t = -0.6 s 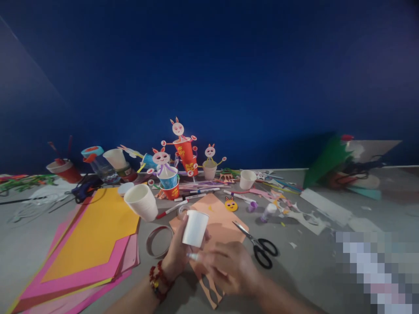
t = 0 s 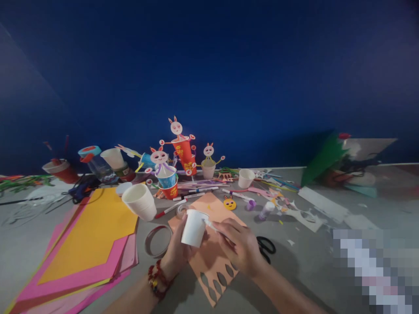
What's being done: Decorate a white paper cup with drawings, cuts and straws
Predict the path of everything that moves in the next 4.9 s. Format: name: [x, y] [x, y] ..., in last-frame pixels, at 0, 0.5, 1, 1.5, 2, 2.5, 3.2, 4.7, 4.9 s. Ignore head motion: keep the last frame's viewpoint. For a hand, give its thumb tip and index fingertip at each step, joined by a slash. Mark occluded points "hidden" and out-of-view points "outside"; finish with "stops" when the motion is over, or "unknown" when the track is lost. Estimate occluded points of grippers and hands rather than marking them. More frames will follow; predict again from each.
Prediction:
white-tipped marker pen: [220, 233] [215, 244] [214, 245] [214, 245] [221, 231] [221, 232] [215, 246] [208, 256] [215, 247]
right hand: [221, 235]/[210, 228] [218, 240]/[208, 234] [218, 240]/[207, 234] [218, 239]/[208, 234] [219, 238]/[209, 233] [220, 237]/[210, 229] [221, 243]/[205, 231] [215, 254]/[199, 243] [217, 250]/[201, 239]

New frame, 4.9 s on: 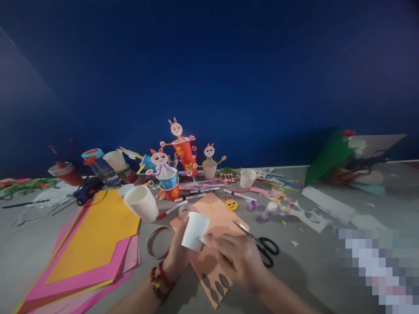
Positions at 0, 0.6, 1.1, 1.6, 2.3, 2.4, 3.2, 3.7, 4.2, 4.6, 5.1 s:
white-tipped marker pen: [215, 248] [202, 268] [216, 247] [202, 266] [202, 266] [212, 254] [222, 234] [225, 232] [223, 234] [211, 255] [213, 254]
left hand: [192, 215]/[198, 216] [190, 214]/[201, 220] [190, 215]/[198, 217] [189, 215]/[203, 221] [190, 215]/[204, 223] [189, 216]/[201, 220] [191, 215]/[207, 217] stops
right hand: [218, 251]/[202, 240] [212, 265]/[195, 257] [216, 254]/[200, 241] [209, 266]/[195, 257] [209, 265]/[195, 257] [212, 259]/[199, 248] [223, 237]/[211, 228] [223, 236]/[212, 224] [223, 236]/[212, 226] [215, 252]/[203, 243] [216, 253]/[203, 245]

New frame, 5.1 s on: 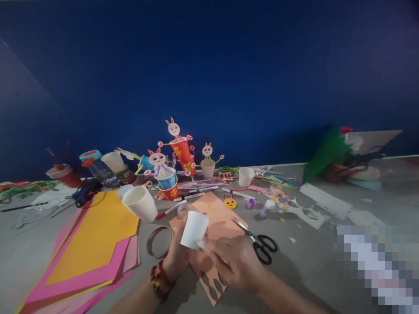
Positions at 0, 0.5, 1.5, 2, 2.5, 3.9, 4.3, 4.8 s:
white-tipped marker pen: [212, 253] [210, 256] [204, 265] [211, 253] [221, 234] [219, 241] [219, 242] [209, 256]
right hand: [215, 252]/[202, 244] [215, 257]/[200, 249] [212, 266]/[195, 261] [217, 248]/[202, 241] [221, 239]/[207, 230] [218, 245]/[204, 238] [219, 246]/[206, 237] [213, 256]/[200, 250]

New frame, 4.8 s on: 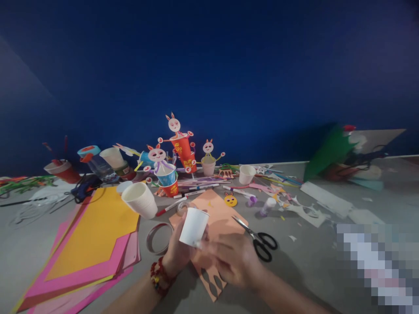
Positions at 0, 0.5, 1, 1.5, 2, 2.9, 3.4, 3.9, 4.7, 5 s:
small white paper cup: [194, 227] [195, 227] [195, 226] [194, 228] [195, 226] [197, 231] stops
white-tipped marker pen: [210, 253] [208, 256] [219, 239] [203, 262] [212, 249] [221, 240] [227, 232] [221, 245] [212, 263] [207, 272]
right hand: [214, 253]/[201, 247] [212, 255]/[199, 248] [219, 243]/[207, 238] [211, 260]/[197, 254] [214, 254]/[201, 248] [222, 242]/[209, 235] [224, 237]/[212, 230] [220, 245]/[208, 237] [218, 254]/[206, 246] [214, 266]/[201, 259]

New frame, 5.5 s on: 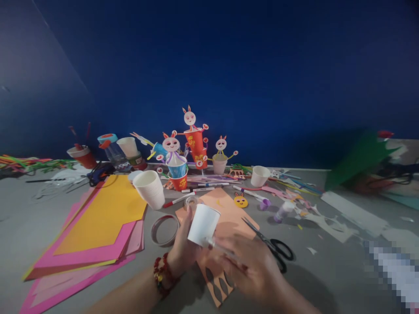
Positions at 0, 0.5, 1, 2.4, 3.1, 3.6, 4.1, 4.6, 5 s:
white-tipped marker pen: [225, 252] [231, 245] [223, 260] [235, 234] [236, 235] [234, 235] [229, 244] [224, 250] [234, 237]
left hand: [191, 205]/[210, 211] [191, 204]/[210, 208] [192, 205]/[211, 211] [195, 206]/[217, 215] stops
right hand: [221, 258]/[211, 246] [229, 250]/[217, 234] [224, 259]/[211, 259] [233, 239]/[222, 234] [235, 236]/[225, 230] [234, 237]/[225, 229] [232, 241]/[221, 235] [228, 245]/[218, 242] [231, 241]/[219, 234]

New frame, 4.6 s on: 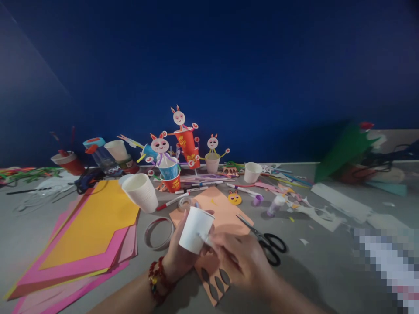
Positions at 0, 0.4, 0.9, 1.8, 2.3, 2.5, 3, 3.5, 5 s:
small white paper cup: [196, 230] [198, 229] [198, 227] [199, 228] [198, 227] [197, 227] [197, 229] [195, 226] [191, 224]
white-tipped marker pen: [219, 249] [228, 235] [218, 258] [213, 263] [214, 263] [215, 260] stops
left hand: [191, 208]/[214, 213] [190, 208]/[213, 212] [189, 208]/[207, 210] [188, 208]/[207, 212] [187, 206]/[207, 214] [187, 207]/[205, 209] [186, 210]/[201, 207] [185, 210]/[197, 206] [180, 206]/[199, 207]
right hand: [222, 245]/[212, 242] [225, 240]/[213, 234] [222, 254]/[209, 251] [219, 262]/[203, 258] [220, 260]/[209, 263] [220, 261]/[207, 260] [219, 262]/[206, 262] [220, 258]/[206, 257] [220, 259]/[205, 255]

